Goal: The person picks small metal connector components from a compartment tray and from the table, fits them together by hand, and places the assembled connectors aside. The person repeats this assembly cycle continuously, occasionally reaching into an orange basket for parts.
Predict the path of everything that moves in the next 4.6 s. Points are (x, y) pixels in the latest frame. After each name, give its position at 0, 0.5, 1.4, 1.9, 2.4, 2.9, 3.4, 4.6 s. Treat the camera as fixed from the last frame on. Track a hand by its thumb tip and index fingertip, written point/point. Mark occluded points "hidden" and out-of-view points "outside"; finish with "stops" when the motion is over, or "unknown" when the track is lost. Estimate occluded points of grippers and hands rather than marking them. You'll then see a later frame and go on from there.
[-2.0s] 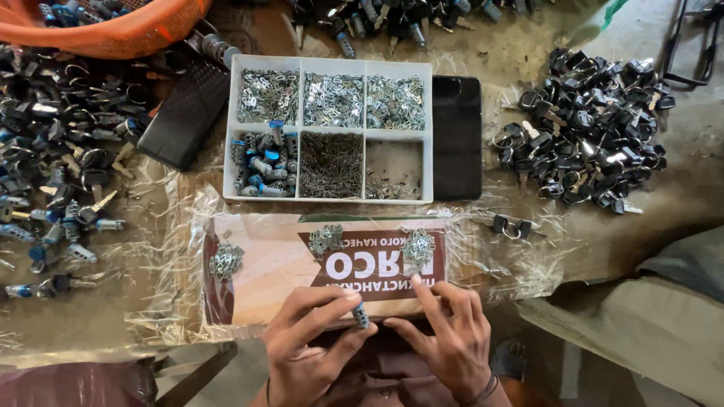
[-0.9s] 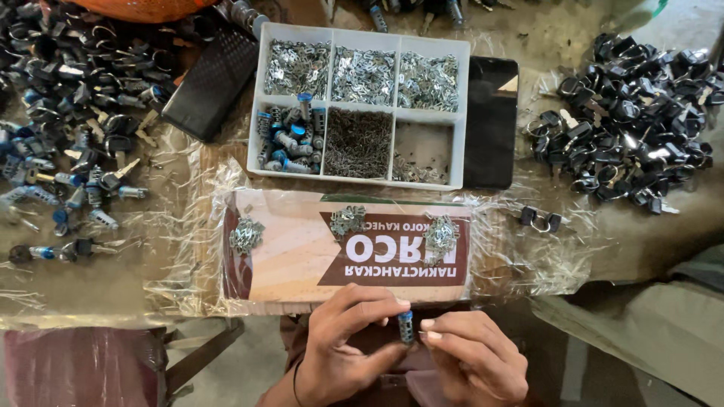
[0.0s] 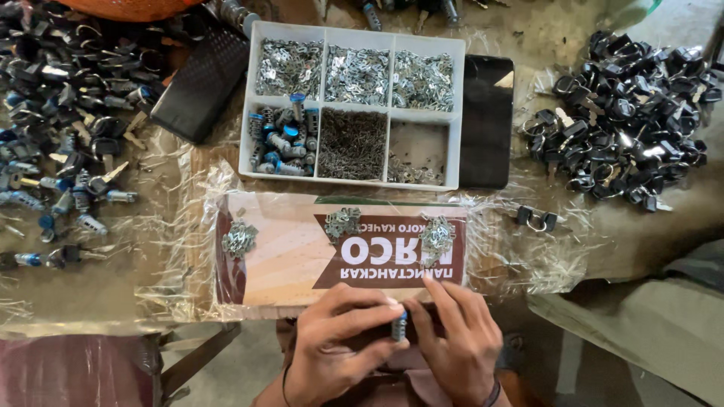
blue-capped metal lock cylinder: (399, 326) (397, 318) (394, 320) (399, 320) (405, 323) (409, 324) (408, 328) (369, 309)
small metal lock wafer: hidden hidden hidden hidden (430, 325) (431, 333) (413, 328) hidden
left hand: (400, 344)/(398, 308) (398, 336)/(395, 302) (399, 336)/(393, 301) (399, 337)/(396, 302) (407, 340)/(403, 303) (409, 340)/(408, 304) (405, 342)/(409, 312) (371, 330)/(362, 296)
right hand: (411, 306)/(429, 279) (401, 314)/(419, 262) (402, 311)/(437, 266) (411, 312)/(443, 271) (432, 320)/(442, 306) (436, 334)/(443, 329) (417, 334)/(422, 320) (386, 291)/(413, 255)

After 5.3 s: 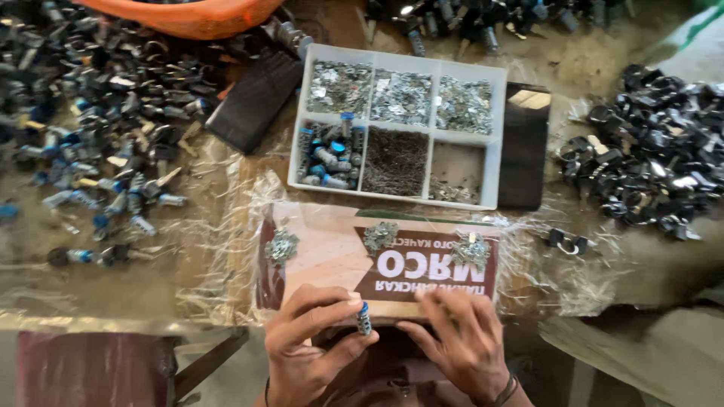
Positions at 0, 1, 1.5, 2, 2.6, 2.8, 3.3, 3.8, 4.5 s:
blue-capped metal lock cylinder: (363, 319) (419, 336) (379, 335) (268, 316) (320, 311) (342, 329) (398, 332) (399, 333) (279, 322)
left hand: (373, 334)/(360, 300) (418, 351)/(418, 320) (379, 353)/(370, 319) (286, 330)/(251, 303) (328, 328)/(309, 300) (352, 343)/(334, 308) (396, 349)/(390, 317) (403, 350)/(395, 316) (299, 333)/(268, 305)
right hand: (396, 319)/(412, 290) (437, 343)/(448, 338) (385, 325)/(392, 304) (315, 309)/(320, 260) (361, 323)/(365, 277) (384, 335)/(370, 322) (427, 336)/(436, 331) (419, 344)/(423, 334) (325, 303)/(321, 266)

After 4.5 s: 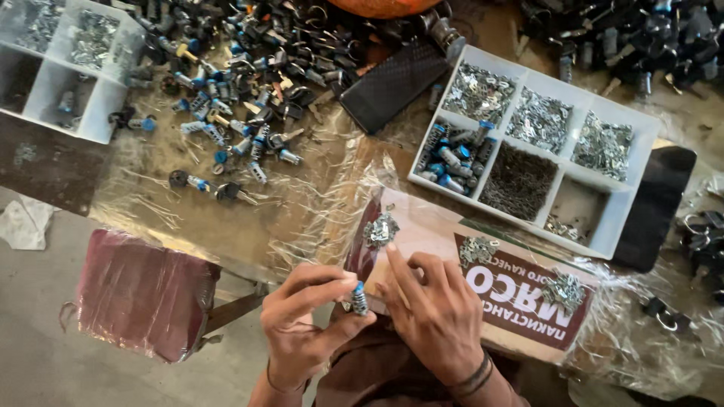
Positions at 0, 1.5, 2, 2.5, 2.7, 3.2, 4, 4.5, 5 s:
blue-capped metal lock cylinder: (359, 300) (462, 347) (482, 357) (466, 349) (443, 330) (449, 331) (451, 339) (459, 344) (466, 348)
small metal lock wafer: hidden hidden hidden hidden hidden hidden hidden (487, 357) (467, 360)
left hand: (371, 315)/(355, 281) (459, 368)/(461, 328) (474, 369)/(485, 338) (464, 368)/(467, 332) (445, 348)/(445, 312) (449, 351)/(450, 315) (452, 358)/(453, 322) (459, 364)/(461, 328) (461, 365)/(466, 331)
right hand: (393, 294)/(402, 259) (493, 352)/(504, 355) (482, 369)/(497, 364) (473, 333)/(484, 318) (460, 316)/(489, 286) (443, 328)/(486, 277) (449, 325)/(486, 276) (484, 349)/(498, 341) (473, 367)/(482, 361)

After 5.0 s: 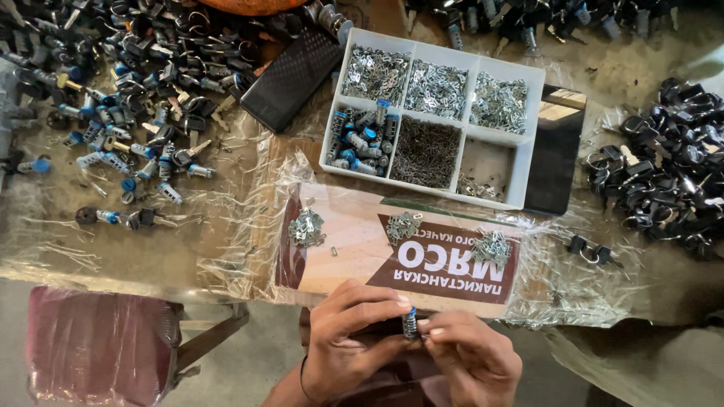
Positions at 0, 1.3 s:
blue-capped metal lock cylinder: (409, 323) (438, 308)
pair of black keys on a ring: (589, 250) (596, 264)
left hand: (410, 340)/(404, 306) (432, 319)/(442, 298)
right hand: (430, 340)/(436, 332) (564, 278)/(581, 268)

